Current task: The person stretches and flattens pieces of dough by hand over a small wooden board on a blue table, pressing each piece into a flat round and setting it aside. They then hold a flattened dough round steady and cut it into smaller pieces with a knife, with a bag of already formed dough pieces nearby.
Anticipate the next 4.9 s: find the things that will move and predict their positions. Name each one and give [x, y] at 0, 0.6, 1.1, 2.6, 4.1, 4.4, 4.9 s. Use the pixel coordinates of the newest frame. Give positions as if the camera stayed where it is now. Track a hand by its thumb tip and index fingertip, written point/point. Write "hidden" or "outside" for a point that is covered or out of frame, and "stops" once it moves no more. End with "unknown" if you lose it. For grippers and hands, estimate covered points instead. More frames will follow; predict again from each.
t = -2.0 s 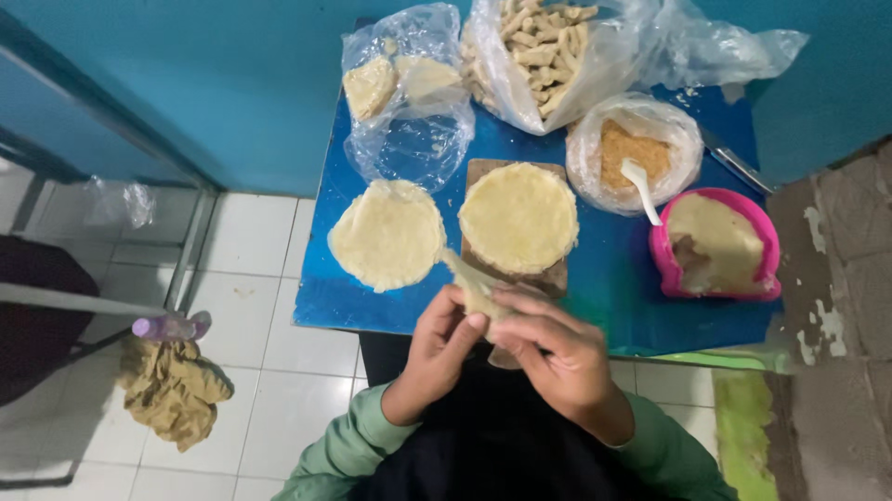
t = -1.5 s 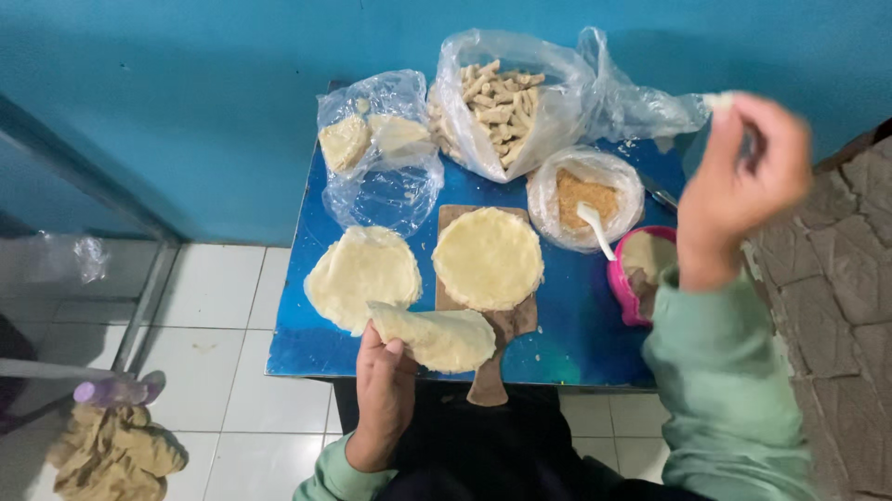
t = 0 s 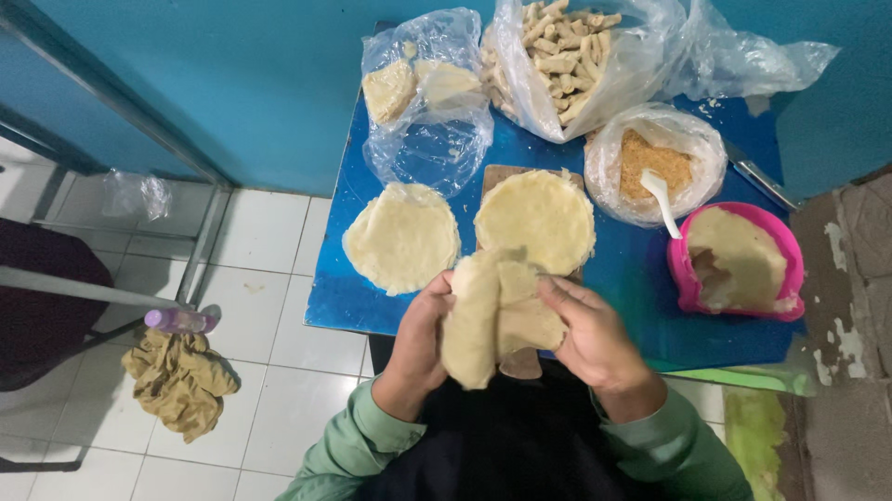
thin round dough sheet: [471, 320] [372, 320] [377, 320] [456, 318] [499, 316] [497, 326] [466, 320]
thin round dough sheet: [530, 306] [575, 239] [527, 225] [515, 235] [529, 229] stops
left hand: [452, 298]/[472, 279] [342, 292]/[363, 248] [349, 295]/[370, 252] [427, 295]/[435, 278] [476, 326]/[481, 304] [449, 322]/[478, 296] [441, 303]/[475, 282]
right hand: [553, 281]/[520, 278] [627, 211]/[588, 206] [548, 216]/[560, 153] [503, 209]/[503, 190] [535, 306]/[507, 295] [550, 305]/[516, 298] [576, 295]/[536, 281]

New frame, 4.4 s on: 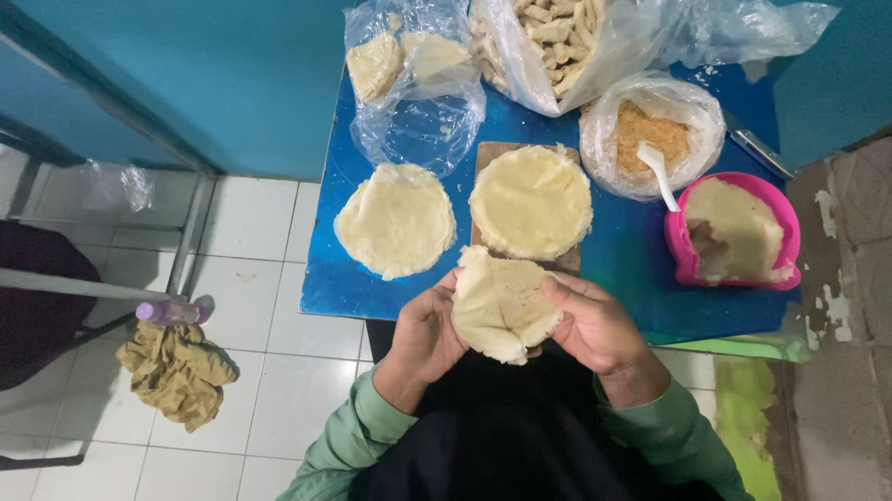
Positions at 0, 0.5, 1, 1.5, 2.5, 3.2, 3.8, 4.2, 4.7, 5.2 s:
thin round dough sheet: [499, 303] [467, 298] [395, 316] [409, 314] [481, 256] [500, 273] [449, 292] [375, 289] [361, 293] [424, 302]
thin round dough sheet: hidden [536, 282] [621, 206] [530, 198] [533, 193] [533, 193] [533, 193] [533, 193] hidden hidden
thin round dough sheet: hidden hidden hidden hidden hidden hidden [566, 284] [571, 198] [526, 198] [533, 196]
left hand: [450, 301]/[478, 273] [442, 282]/[474, 259] [346, 279]/[381, 253] [369, 277]/[397, 256] [474, 266]/[479, 245] [489, 281]/[492, 260] [387, 271]/[426, 253] [328, 276]/[347, 250] [317, 270]/[335, 247] [400, 290]/[403, 281]
right hand: [552, 279]/[517, 275] [579, 268]/[537, 256] [682, 184]/[637, 171] [555, 190]/[570, 130] [497, 304]/[504, 257] [522, 288]/[525, 249] [620, 251]/[588, 244] [623, 175]/[593, 159] [551, 185]/[559, 136] [499, 285]/[508, 207]

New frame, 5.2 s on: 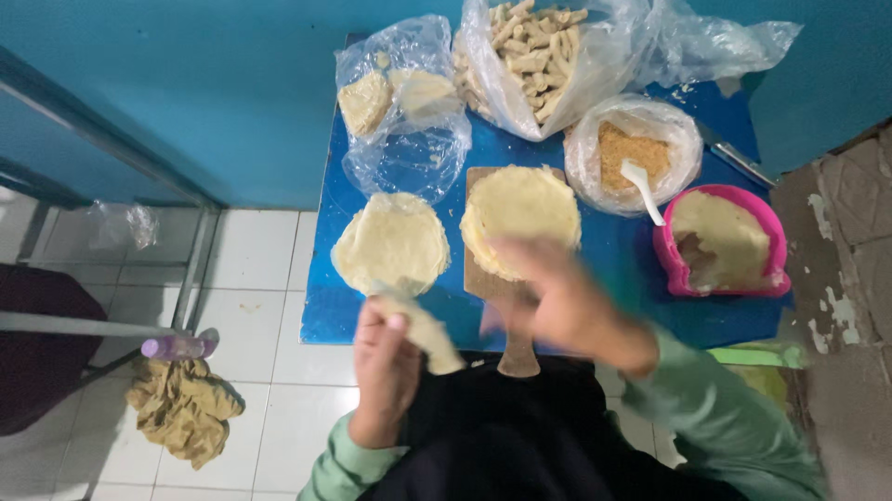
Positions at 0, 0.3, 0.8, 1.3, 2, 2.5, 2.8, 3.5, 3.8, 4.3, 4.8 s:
thin round dough sheet: [422, 331] [506, 346] [551, 369] [557, 372] [547, 371] [556, 360] [564, 334] [523, 218] [525, 214] [525, 212] [521, 230]
left hand: [398, 321]/[401, 311] [474, 332]/[458, 312] [513, 268]/[491, 212] [482, 250]/[499, 203] [485, 259]/[513, 217] [485, 298]/[500, 231] [527, 331]/[536, 311] [478, 217]/[465, 190] [472, 211]/[462, 192] [503, 225]/[489, 183] [519, 263]/[490, 193]
right hand: [493, 312]/[497, 236] [536, 347]/[508, 311] [575, 352]/[546, 336] [571, 354]/[544, 334] [559, 358]/[536, 337] [573, 343]/[548, 322] [582, 286]/[565, 268] [542, 198]/[553, 176] [543, 196]/[560, 185] [535, 200]/[542, 166] [517, 224]/[514, 172]

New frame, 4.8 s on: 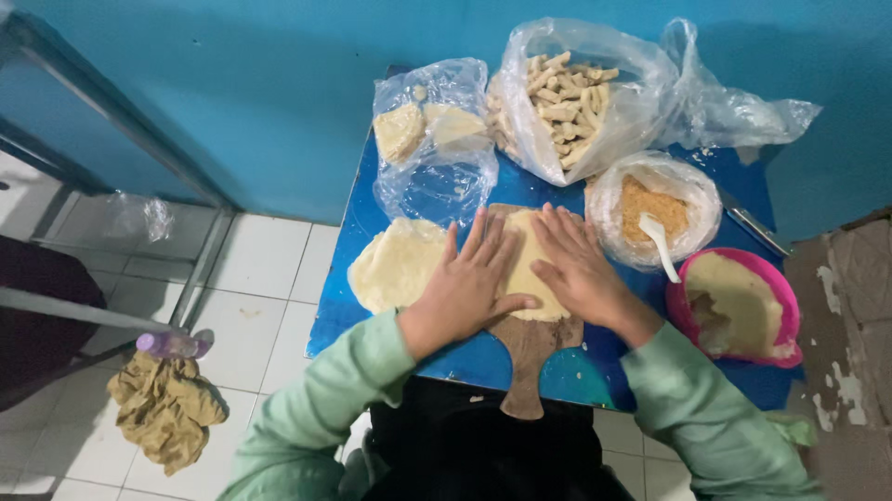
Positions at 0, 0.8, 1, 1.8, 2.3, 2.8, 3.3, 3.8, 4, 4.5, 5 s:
stack of round dough sheets: [396, 264] [410, 252] [367, 290] [563, 232] [582, 207] [618, 175] [545, 203] [551, 206] [559, 200] [552, 203] [553, 205]
left hand: [533, 304]/[511, 232] [382, 290]/[376, 268] [324, 275]/[326, 272] [507, 201]/[517, 205] [545, 242]/[538, 220] [507, 214]/[532, 211] [509, 210]/[534, 227] [513, 233]/[542, 234] [530, 246]/[556, 246] [516, 238]/[531, 218] [534, 250]/[544, 222]
right hand: [533, 265]/[535, 215] [593, 337]/[602, 334] [607, 324]/[603, 301] [580, 219]/[576, 197] [611, 201]/[604, 180] [592, 208]/[597, 191] [533, 252]/[544, 234] [542, 247]/[548, 238] [542, 244]/[558, 233] [544, 241]/[552, 236] [545, 231]/[563, 187]

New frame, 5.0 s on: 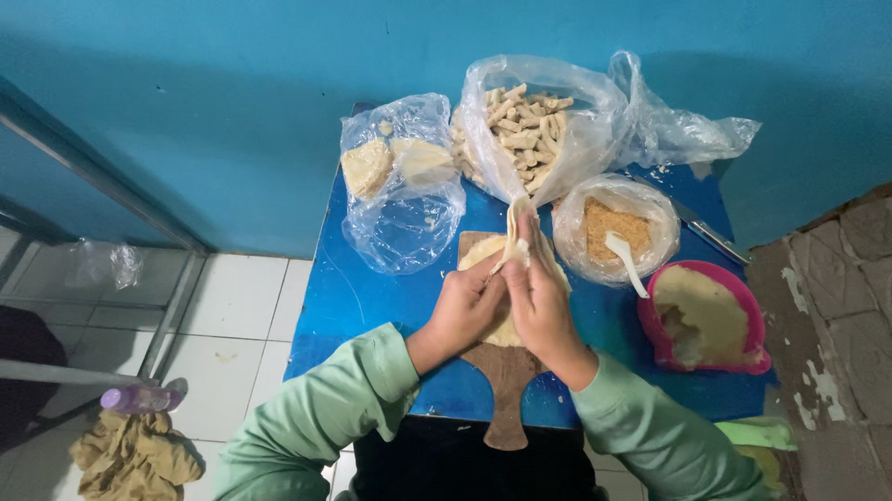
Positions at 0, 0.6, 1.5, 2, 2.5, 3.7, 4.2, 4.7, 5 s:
stack of round dough sheets: [517, 234] [499, 240] [478, 237] [416, 196] [419, 354] [406, 369] [406, 369] [406, 356] [405, 356]
thin round dough sheet: hidden [523, 276] [614, 221] [501, 293] [510, 287] [529, 296] [521, 309] stops
left hand: [504, 278]/[512, 249] [491, 273]/[499, 238] [454, 230]/[462, 205] [401, 200]/[399, 171] [416, 323]/[440, 304] [482, 328]/[487, 312] [463, 332]/[470, 305] [407, 343]/[385, 299] [401, 335]/[375, 302]
right hand: [511, 260]/[525, 216] [540, 248]/[530, 240] [662, 180]/[657, 172] [511, 263]/[509, 259] [515, 268]/[519, 241] [518, 271]/[521, 228] [482, 314]/[477, 257] [482, 316]/[465, 277] [483, 317]/[463, 290]

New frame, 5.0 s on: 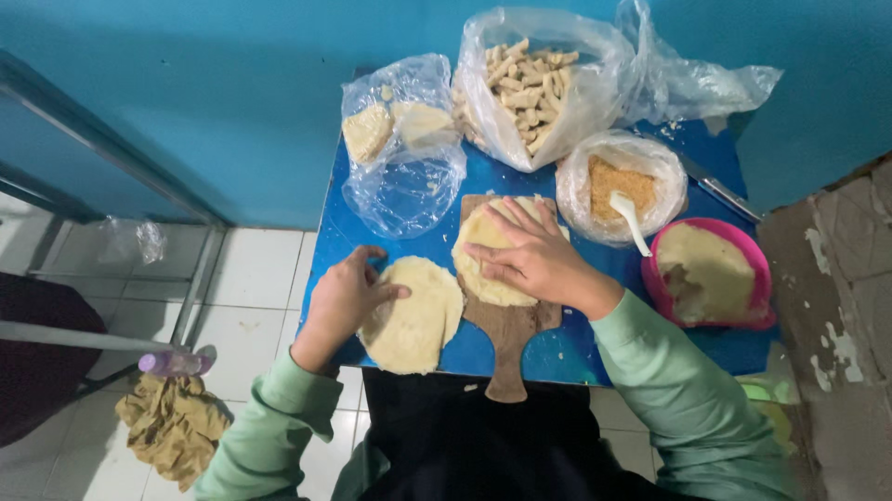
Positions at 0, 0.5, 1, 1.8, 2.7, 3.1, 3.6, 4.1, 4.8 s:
stack of round dough sheets: [410, 315] [431, 289] [525, 201] [558, 256] [509, 204] [514, 206] [515, 209] [511, 214] [515, 208]
left hand: [406, 296]/[380, 265] [417, 262]/[436, 242] [485, 189]/[521, 183] [518, 228]/[551, 221] [487, 216]/[518, 188] [509, 261]/[514, 192] [511, 264]/[512, 186] [504, 242]/[507, 185] [514, 234]/[521, 187]
right hand: [485, 277]/[466, 252] [514, 230]/[510, 194] [571, 190]/[571, 154] [583, 205]/[578, 194] [520, 250]/[521, 245] [516, 252]/[514, 247] [514, 255]/[512, 250] [526, 251]/[533, 200] [507, 237]/[513, 199]

